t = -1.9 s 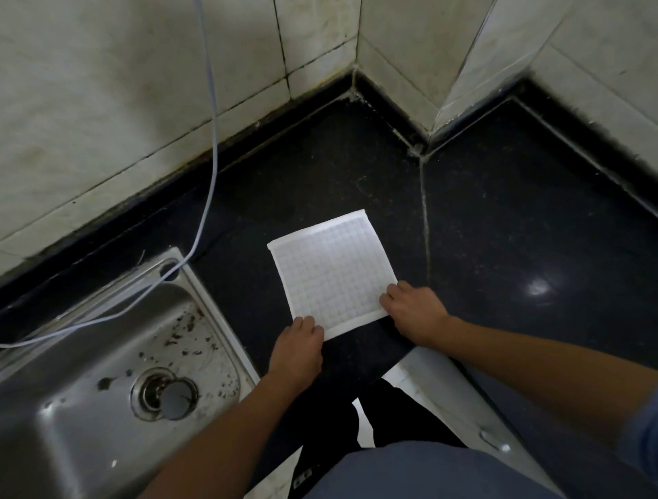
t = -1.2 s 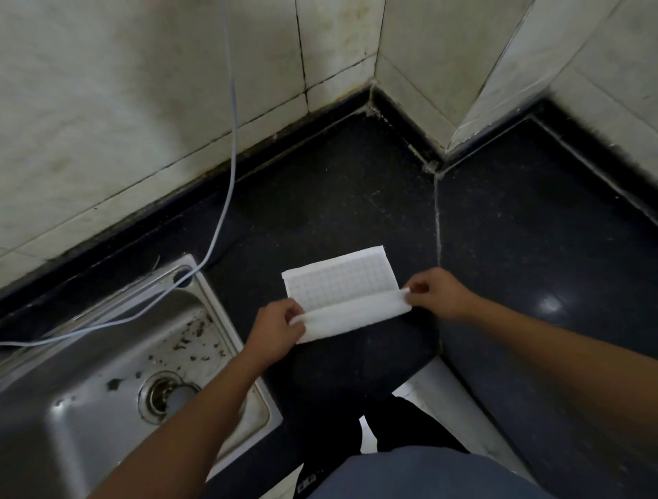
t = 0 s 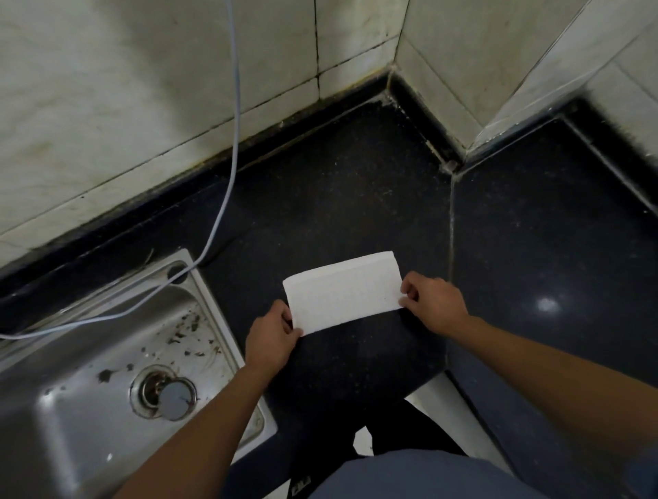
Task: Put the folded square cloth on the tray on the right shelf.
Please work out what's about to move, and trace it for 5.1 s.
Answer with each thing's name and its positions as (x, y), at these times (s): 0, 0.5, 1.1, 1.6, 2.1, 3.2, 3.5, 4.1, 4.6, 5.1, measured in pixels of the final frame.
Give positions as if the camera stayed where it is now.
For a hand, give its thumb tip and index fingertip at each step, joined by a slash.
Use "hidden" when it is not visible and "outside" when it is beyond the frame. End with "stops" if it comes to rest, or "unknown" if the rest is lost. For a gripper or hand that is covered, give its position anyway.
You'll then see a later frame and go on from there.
white square cloth: (343, 292) (343, 293) (330, 301) (315, 302) (310, 304) (315, 304) (320, 307) (649, 470) outside hidden
left hand: (300, 331)/(289, 323) (302, 327)/(299, 292) (287, 330)/(281, 301) (244, 366)/(238, 346) (280, 319)/(283, 303) (265, 355)/(267, 346) (251, 345)/(257, 337) (487, 335)/(490, 326) outside outside
right hand: (402, 298)/(405, 290) (392, 282)/(401, 271) (363, 280)/(366, 274) (292, 305)/(300, 296) (331, 271)/(325, 258) (313, 286)/(309, 268) (325, 291)/(323, 279) (623, 411)/(629, 398) outside unknown

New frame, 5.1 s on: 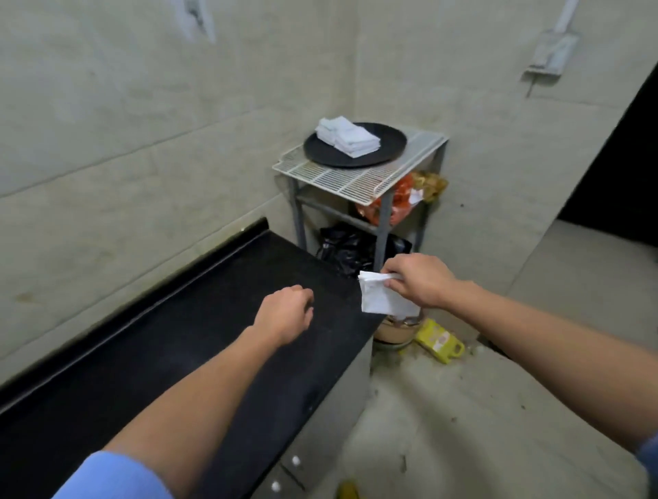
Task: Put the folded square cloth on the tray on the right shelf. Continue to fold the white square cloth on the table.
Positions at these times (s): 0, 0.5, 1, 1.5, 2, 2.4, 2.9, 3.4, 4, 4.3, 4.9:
white square cloth: (387, 295) (440, 182) (421, 112) (364, 95) (342, 122) (343, 121) (355, 108) hidden hidden hidden hidden
left hand: (313, 305)/(310, 301) (382, 191)/(380, 192) (374, 145)/(371, 147) (336, 139)/(332, 139) (327, 147)/(323, 147) (328, 148)/(323, 147) (319, 160)/(313, 161) (293, 328)/(286, 335) outside unknown
right hand: (383, 279)/(380, 272) (444, 169)/(440, 168) (414, 102)/(409, 104) (357, 91)/(354, 92) (334, 118)/(331, 119) (330, 128)/(326, 121) (316, 115)/(311, 117) (277, 257)/(268, 261) outside unknown

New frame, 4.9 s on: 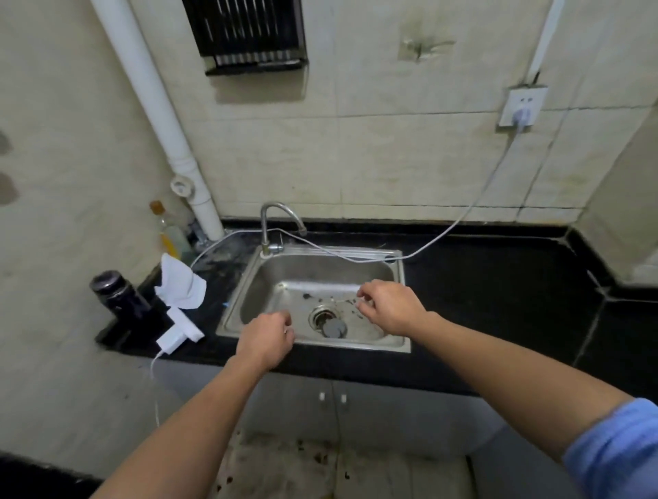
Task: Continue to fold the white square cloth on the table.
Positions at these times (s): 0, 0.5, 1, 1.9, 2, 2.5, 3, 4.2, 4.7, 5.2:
white square cloth: (180, 284) (180, 284) (180, 279) (210, 277) (231, 272) (354, 269) (499, 293) (475, 318) (461, 309) (462, 303)
left hand: (290, 326)/(289, 323) (238, 284)/(235, 287) (191, 278)/(182, 277) (200, 246)/(199, 251) (215, 240)/(213, 243) (358, 233)/(356, 234) (502, 262)/(499, 264) (449, 290)/(451, 289) (433, 262)/(437, 258) (461, 315)/(458, 311)
right hand: (356, 300)/(358, 293) (289, 262)/(289, 259) (250, 262)/(253, 261) (267, 261)/(268, 260) (282, 259)/(284, 258) (417, 278)/(419, 278) (542, 322)/(544, 323) (518, 313)/(518, 310) (502, 283)/(501, 287) (503, 291)/(511, 295)

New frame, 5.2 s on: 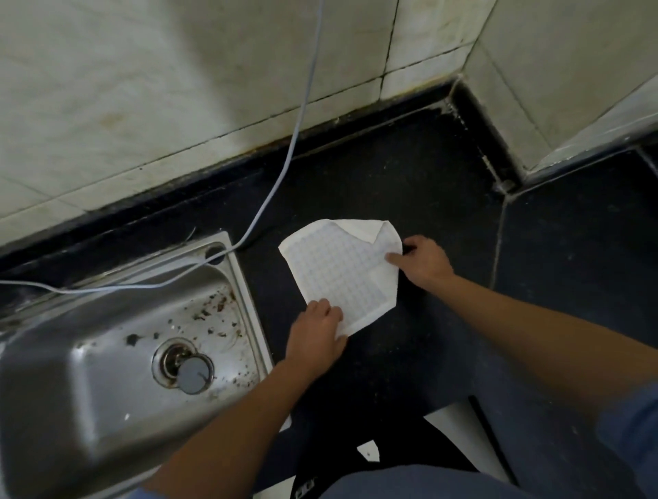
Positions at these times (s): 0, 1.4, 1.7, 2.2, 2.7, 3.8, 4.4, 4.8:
white square cloth: (342, 273) (364, 301) (361, 299) (367, 313) (368, 292) (362, 285) (360, 281) (327, 291)
left hand: (343, 331)/(337, 319) (316, 328)/(316, 291) (343, 366)/(343, 352) (340, 381)/(335, 380) (305, 290)/(306, 286) (312, 321)/(309, 325) (314, 307)/(314, 284) (265, 313)/(266, 305)
right hand: (388, 256)/(400, 250) (411, 264)/(403, 241) (417, 365)/(411, 346) (433, 367)/(433, 358) (412, 269)/(425, 276) (422, 290)/(431, 291) (397, 267)/(402, 263) (313, 289)/(317, 290)

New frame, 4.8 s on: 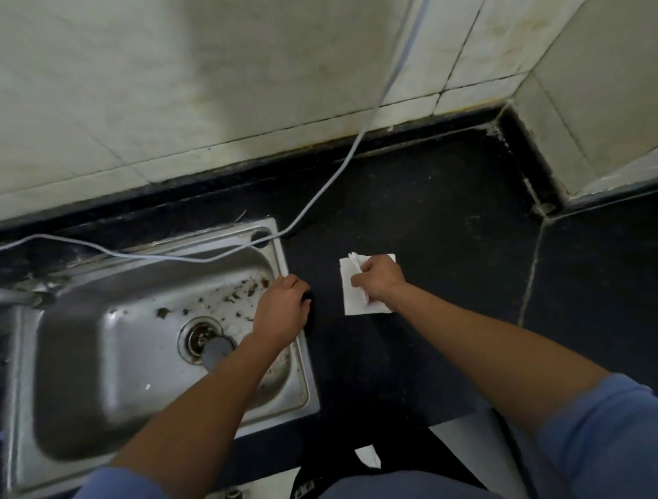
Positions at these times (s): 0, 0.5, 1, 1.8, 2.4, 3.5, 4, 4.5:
white square cloth: (367, 285) (368, 285) (370, 284) (396, 299) outside hidden hidden hidden
left hand: (306, 298)/(307, 291) (341, 298)/(342, 277) (349, 303)/(350, 277) (317, 293)/(320, 280) outside unknown
right hand: (354, 281)/(358, 283) (382, 261)/(380, 255) (394, 318)/(394, 318) (390, 288)/(401, 286) outside unknown

